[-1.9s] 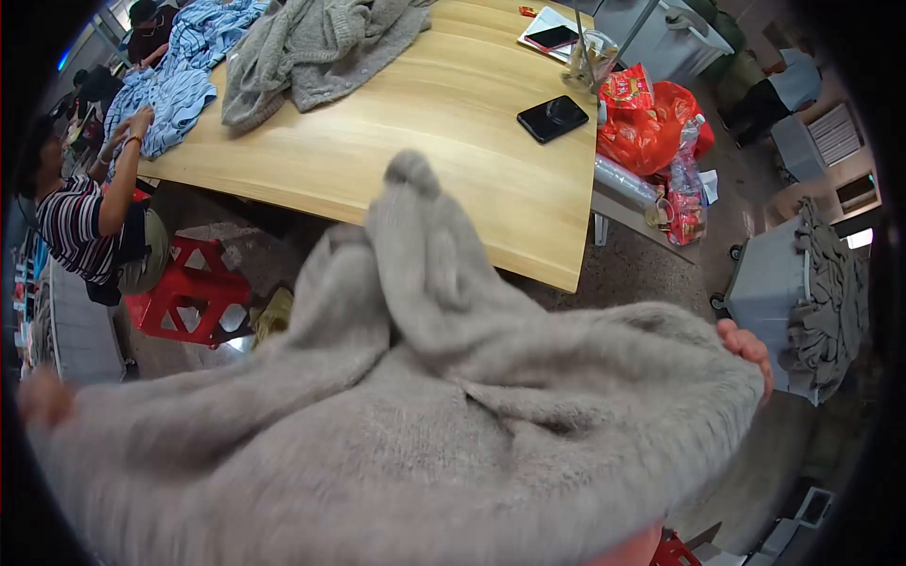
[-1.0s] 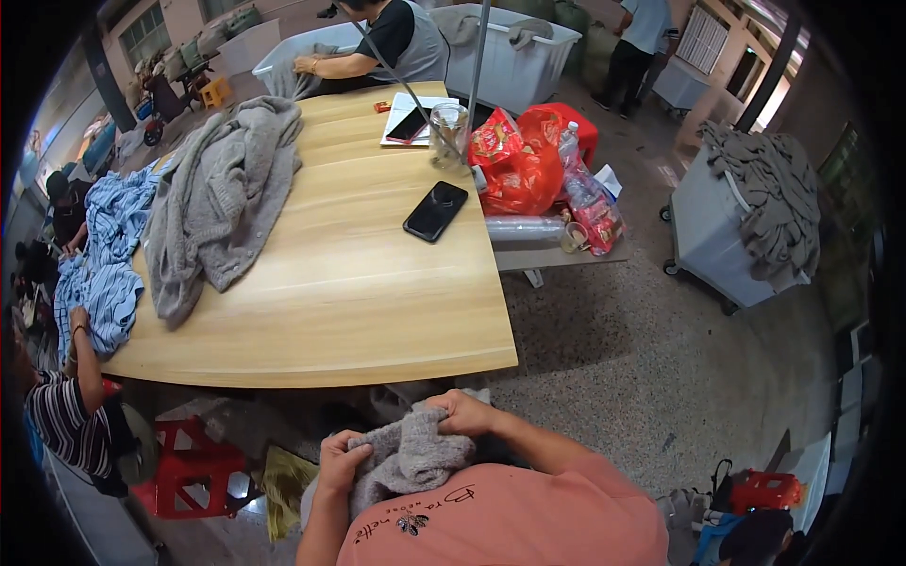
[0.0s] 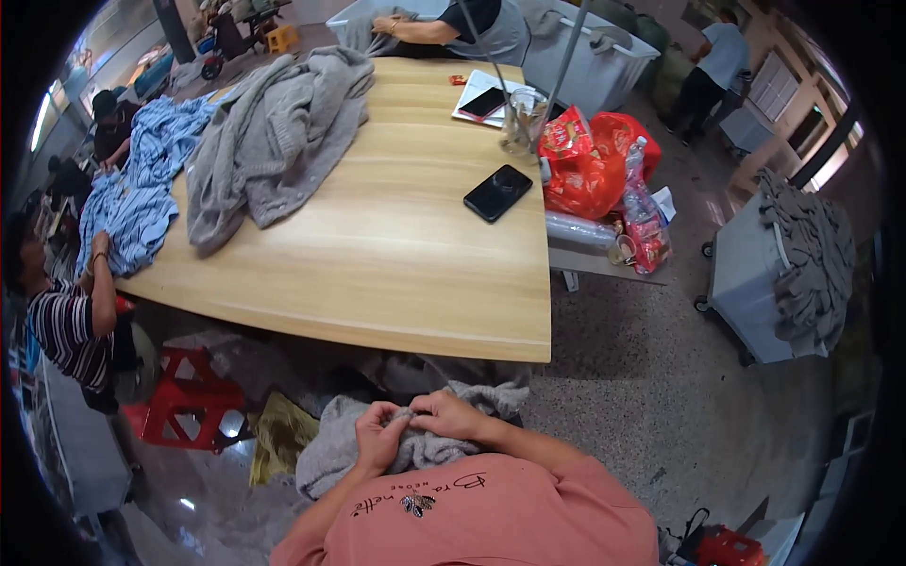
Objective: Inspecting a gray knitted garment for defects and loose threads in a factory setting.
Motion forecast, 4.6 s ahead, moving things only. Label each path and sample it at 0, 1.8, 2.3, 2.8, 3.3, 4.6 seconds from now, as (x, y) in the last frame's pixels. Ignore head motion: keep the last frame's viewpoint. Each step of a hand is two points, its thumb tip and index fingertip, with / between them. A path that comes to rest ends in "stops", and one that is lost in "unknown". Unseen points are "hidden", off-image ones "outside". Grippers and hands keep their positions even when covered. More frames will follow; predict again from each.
gray knitted cardigan: (354, 439) (440, 425) (435, 416) (395, 419) (348, 436) (353, 410)
left hand: (407, 414)/(401, 411) (429, 432)/(432, 425) (415, 431)/(421, 422) (270, 401)/(280, 388) (176, 423)/(181, 410) (405, 416)/(407, 413)
right hand: (410, 420)/(411, 416) (487, 387)/(485, 391) (534, 351)/(528, 342) (544, 393)/(531, 383) (504, 435)/(499, 423) (420, 429)/(410, 424)

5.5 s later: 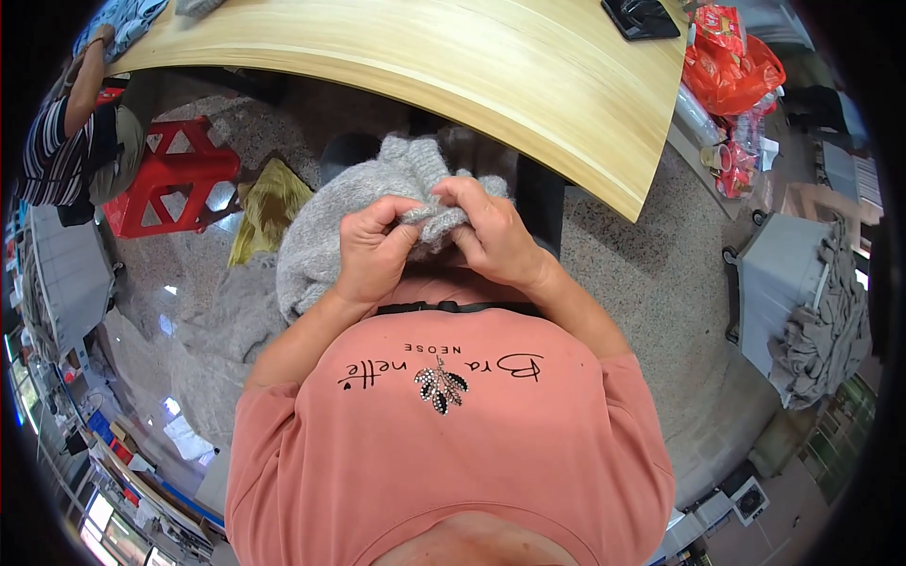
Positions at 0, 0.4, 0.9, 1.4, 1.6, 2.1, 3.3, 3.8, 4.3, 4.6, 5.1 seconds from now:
gray knitted cardigan: (375, 187) (376, 182) (370, 189) (396, 183) (381, 177) (394, 178) (385, 191) (386, 187) (407, 197) (415, 189) (382, 184)
left hand: (421, 222)/(427, 212) (411, 221)/(422, 209) (430, 219)/(432, 210) (407, 216)/(407, 209) (430, 225)/(426, 217) (406, 205)/(405, 209) (424, 229)/(424, 228) (423, 222)/(429, 218) (379, 255)/(379, 240) (384, 220)/(387, 211) (451, 233)/(454, 228)
right hand: (457, 229)/(441, 207) (450, 228)/(449, 219) (471, 204)/(467, 183) (461, 217)/(461, 181) (429, 242)/(428, 200) (436, 224)/(432, 210) (442, 229)/(443, 200) (429, 236)/(434, 210) (485, 242)/(477, 225) (556, 234)/(555, 214) (482, 257)/(475, 246)

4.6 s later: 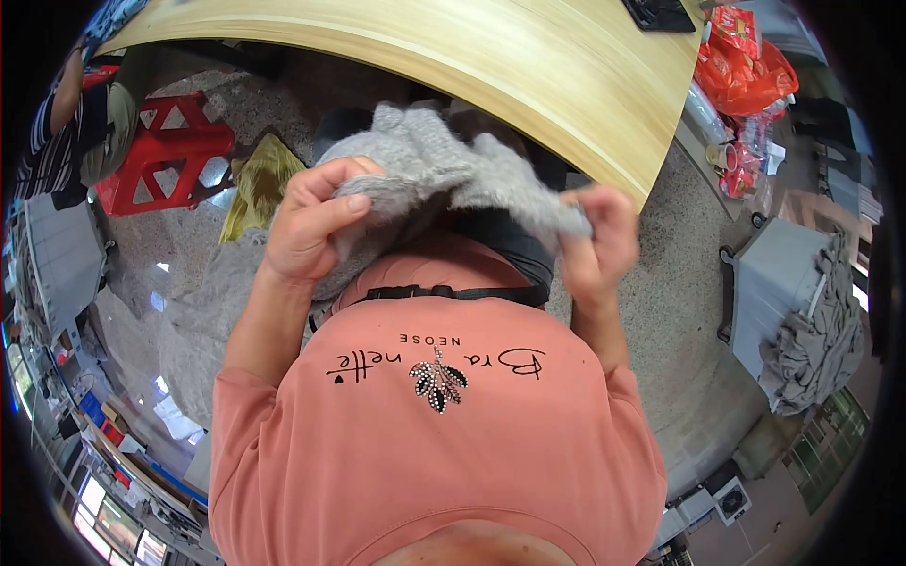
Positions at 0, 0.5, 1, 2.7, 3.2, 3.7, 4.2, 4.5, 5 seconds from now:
gray knitted cardigan: (411, 167) (375, 160) (371, 165) (366, 165) (348, 163) (343, 162) (382, 156) (376, 154) (384, 173)
left hand: (376, 199)/(380, 190) (447, 215)/(451, 211) (446, 225)/(446, 212) (445, 218)/(445, 207) (437, 210)/(438, 206) (428, 186)/(427, 191) (413, 204)/(415, 206) (420, 194)/(424, 202) (333, 168)/(344, 174)
right hand: (558, 222)/(559, 201) (478, 243)/(472, 231) (470, 230)/(463, 222) (469, 216)/(470, 203) (431, 228)/(431, 199) (420, 216)/(417, 213) (436, 203)/(431, 192) (418, 211)/(427, 212) (458, 205)/(466, 182)

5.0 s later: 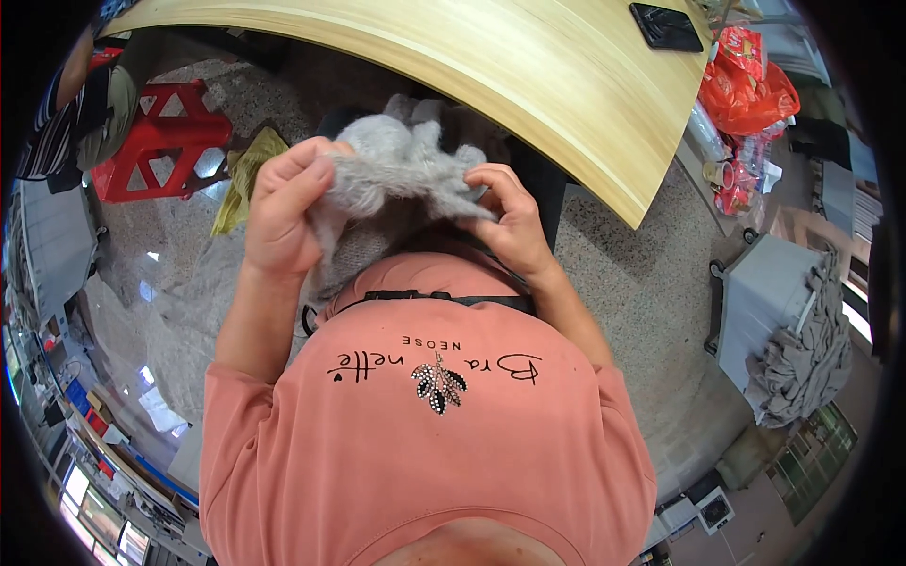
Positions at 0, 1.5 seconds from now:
gray knitted cardigan: (389, 177) (364, 159)
left hand: (341, 169)/(352, 176) (443, 224)/(444, 214)
right hand: (460, 212)/(468, 189) (467, 224)/(455, 217)

